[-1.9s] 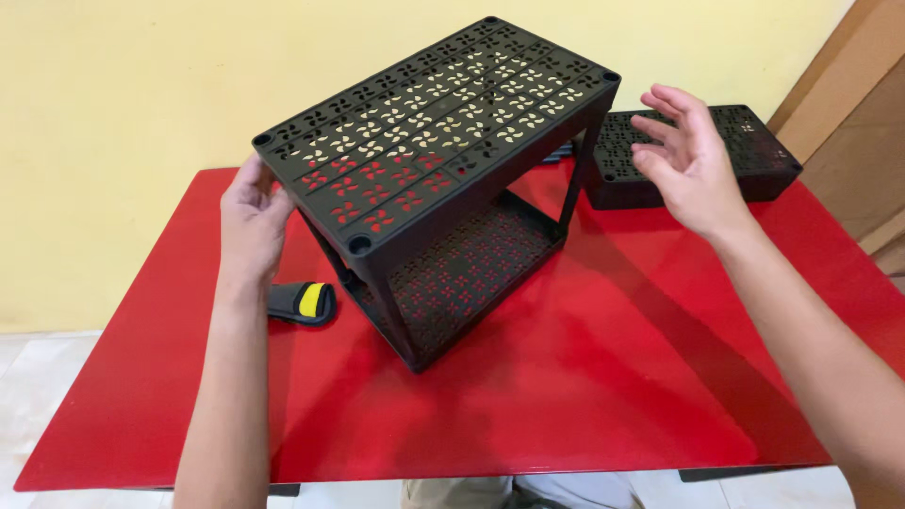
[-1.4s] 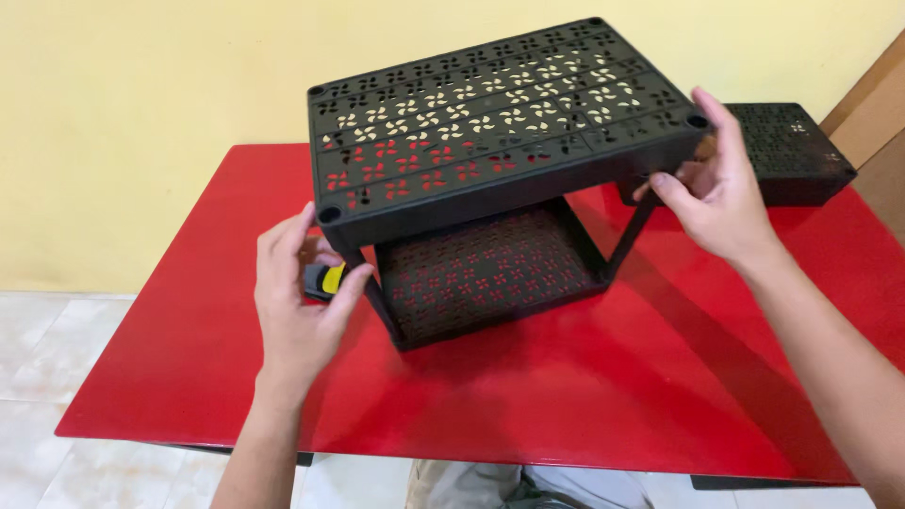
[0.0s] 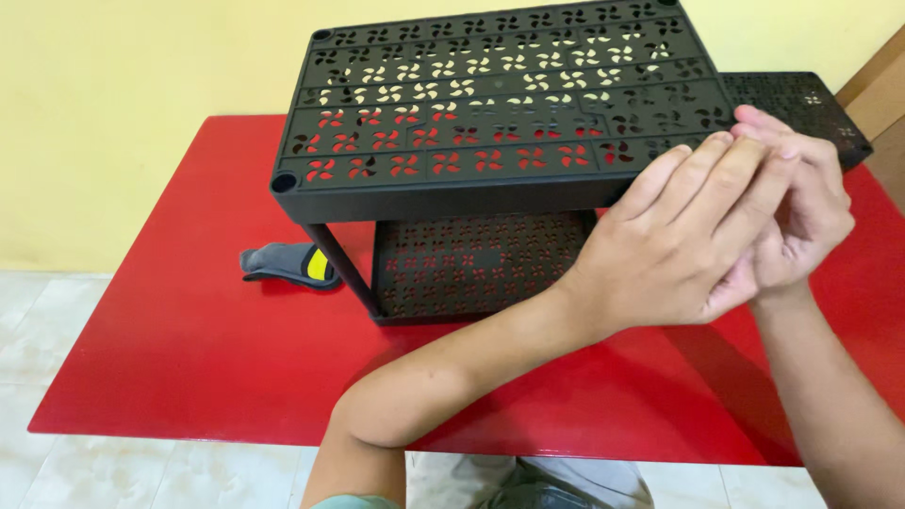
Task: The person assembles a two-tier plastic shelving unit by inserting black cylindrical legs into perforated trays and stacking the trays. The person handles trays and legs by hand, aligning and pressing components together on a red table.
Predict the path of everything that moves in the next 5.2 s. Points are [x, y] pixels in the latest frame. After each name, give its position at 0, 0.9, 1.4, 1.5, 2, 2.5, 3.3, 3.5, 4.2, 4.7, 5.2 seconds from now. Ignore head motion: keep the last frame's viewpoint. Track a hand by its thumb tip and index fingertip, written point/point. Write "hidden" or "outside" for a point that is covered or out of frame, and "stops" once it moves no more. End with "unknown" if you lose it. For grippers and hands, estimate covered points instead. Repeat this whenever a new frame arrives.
black two-tier plastic shelf: [495, 163] [457, 204] [423, 217] [413, 195] [359, 148] [342, 170] [327, 175] [327, 173] [344, 177] [374, 183] [401, 181]
left hand: [747, 247]/[783, 143] [683, 370]/[677, 349] [379, 297]/[331, 308] [321, 249]/[294, 229] [499, 251]/[475, 144] [511, 224]/[480, 171] [485, 236]/[481, 204] [479, 235]/[478, 203] [503, 270]/[490, 195] [355, 244]/[279, 194] [510, 303]/[478, 242]
right hand: [757, 181]/[748, 135] [675, 163]/[683, 100] [576, 232]/[559, 207] [540, 230]/[528, 203] [520, 194]/[474, 188] [519, 185]/[469, 208] [506, 259]/[457, 206] [510, 260]/[462, 212] [517, 265]/[484, 219] [520, 205]/[511, 120] [507, 192]/[490, 173]

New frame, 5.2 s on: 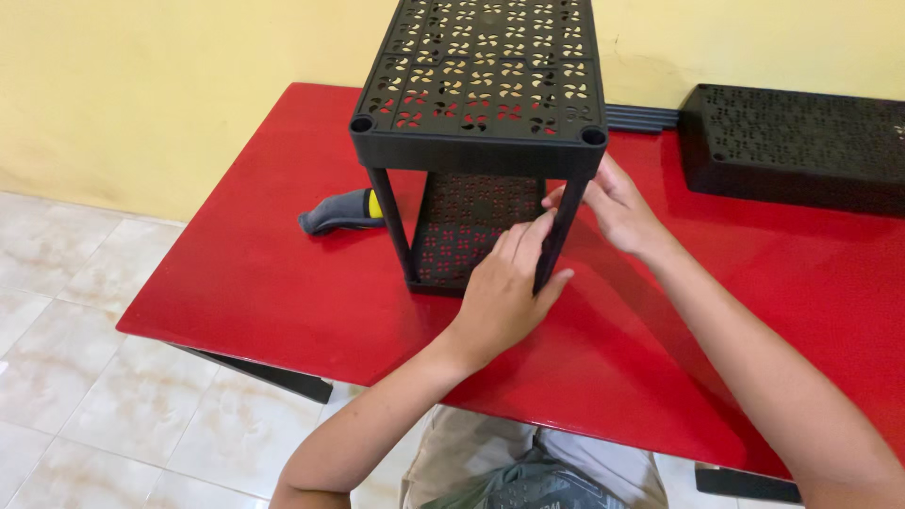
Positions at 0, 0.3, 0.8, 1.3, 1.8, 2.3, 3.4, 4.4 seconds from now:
black two-tier plastic shelf: [481, 148] [472, 151] [461, 174] [523, 166] [574, 151] [559, 142] [429, 86] [361, 69]
gray sock with yellow band: [344, 212] [344, 212] [344, 212] [344, 212] [350, 206] [300, 216] hidden [242, 258]
left hand: [567, 276]/[547, 212] [550, 277]/[546, 229] [508, 330]/[521, 278] [469, 332]/[486, 287] [374, 233]/[373, 185] [334, 220]/[328, 211] [305, 174]/[282, 149] [256, 88]/[224, 75]
right hand: [575, 176]/[559, 158] [553, 225]/[537, 210] [583, 159]/[616, 105] [638, 149]/[637, 165] [688, 194]/[697, 227] [665, 208]/[676, 243] [525, 143]/[542, 174] [457, 136]/[458, 129]

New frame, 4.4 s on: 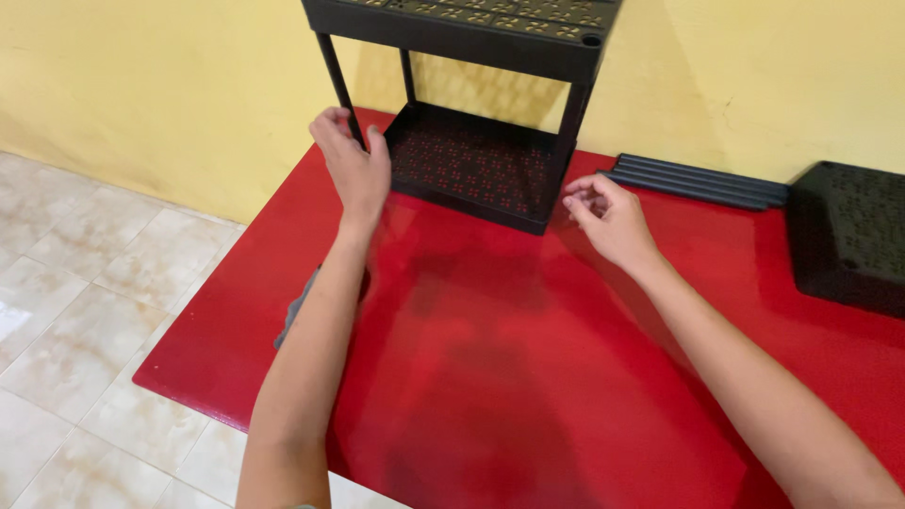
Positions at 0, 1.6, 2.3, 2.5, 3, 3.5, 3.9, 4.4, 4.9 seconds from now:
black perforated tray: [855, 226] [855, 226] [855, 226] outside outside [802, 225] [734, 230] [711, 346] [692, 367]
right hand: [568, 203]/[570, 195] [797, 480]/[785, 468] outside outside outside outside outside outside/[895, 323] [891, 390]/[879, 343]

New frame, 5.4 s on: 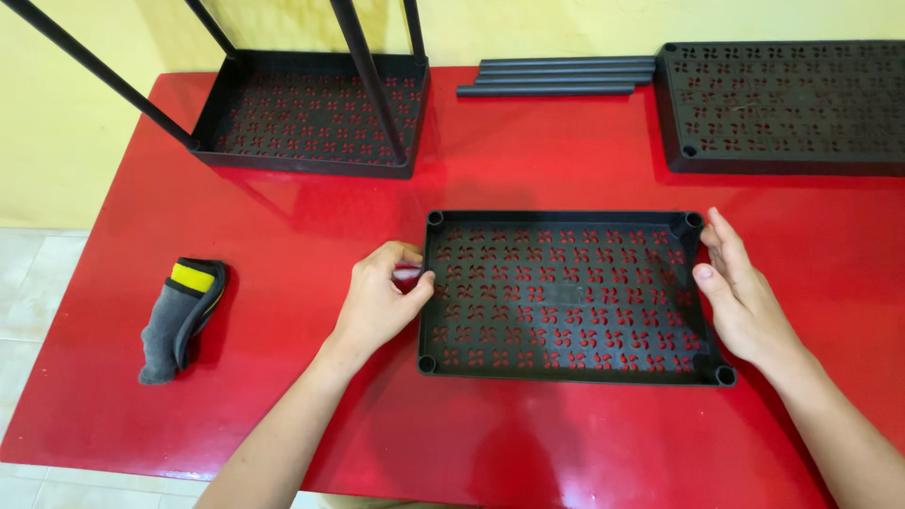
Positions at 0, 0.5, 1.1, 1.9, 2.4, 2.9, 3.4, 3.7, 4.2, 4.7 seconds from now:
black perforated tray: [568, 297] [569, 289] [562, 287] [537, 298] [536, 294] [541, 299] [538, 300] [544, 304] [543, 297] [542, 294]
black cylindrical leg: [544, 91] [544, 91] [498, 76] [307, 179] [292, 167] [247, 194] [229, 161] [200, 173] [193, 199] [174, 208]
left hand: [428, 272]/[418, 258] [441, 211]/[425, 182] [435, 207]/[429, 182] [415, 199]/[412, 170] [426, 214]/[417, 178] [427, 217]/[423, 194] [425, 217]/[420, 191] [425, 217]/[424, 192] [431, 223]/[427, 200] [433, 229]/[429, 208]
right hand: [701, 263]/[716, 211] [626, 131]/[630, 99] [603, 101]/[601, 81] [446, 190]/[444, 172] [414, 203]/[409, 192] [395, 108]/[387, 102] [380, 83]/[386, 99] [370, 91]/[382, 104] [374, 93]/[402, 123] [372, 106]/[403, 139]

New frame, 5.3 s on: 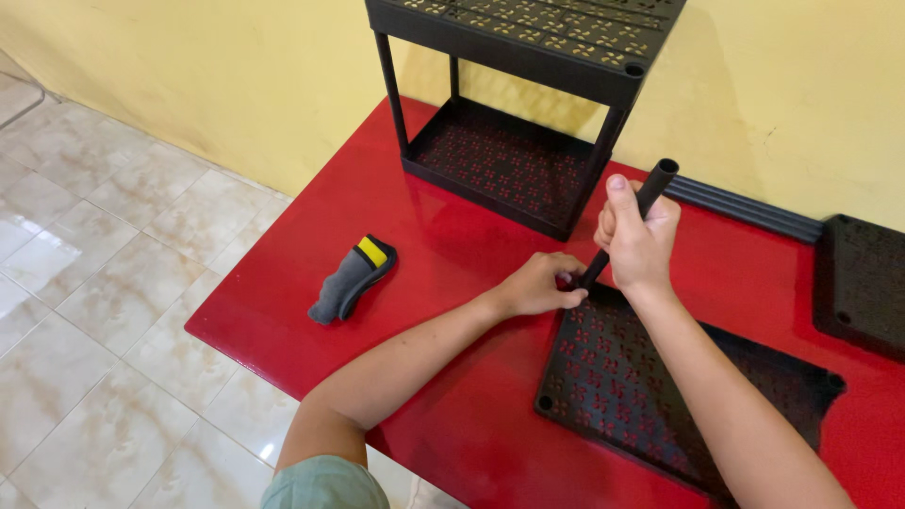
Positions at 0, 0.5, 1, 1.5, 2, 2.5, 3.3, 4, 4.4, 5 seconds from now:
black perforated tray: [676, 389] [675, 382] [681, 387] [679, 388] [680, 393] [683, 392] [684, 391] [674, 415] [676, 409] [680, 407]
right hand: [617, 177]/[622, 218] [618, 171]/[624, 219] [612, 178]/[634, 225] [608, 194]/[622, 237] [607, 199]/[614, 237] [603, 209]/[626, 249] [601, 226]/[622, 260] [605, 214]/[613, 253] [599, 225]/[627, 250] [617, 197]/[620, 230]

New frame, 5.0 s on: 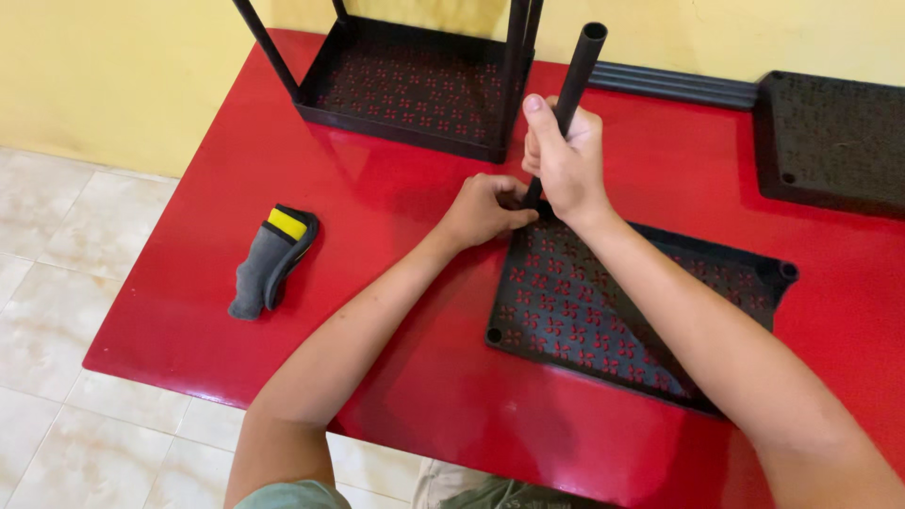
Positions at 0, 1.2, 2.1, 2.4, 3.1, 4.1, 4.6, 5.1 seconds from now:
black perforated tray: [633, 308] [654, 314] [672, 321] [666, 316] [655, 309] [653, 317] [639, 313] [632, 307]
black cylindrical leg: [667, 92] [667, 92] [664, 95] [663, 108] outside outside outside outside
left hand: [533, 216]/[530, 203] [572, 233]/[532, 233] [695, 120]/[707, 102] [693, 114]/[700, 103] outside outside outside outside
right hand: [533, 98]/[544, 136] [684, 200]/[677, 185] [782, 286]/[790, 262] [783, 282]/[790, 258] [858, 252]/[872, 217] [810, 260]/[816, 242] [794, 267]/[800, 252] [771, 276]/[782, 262]

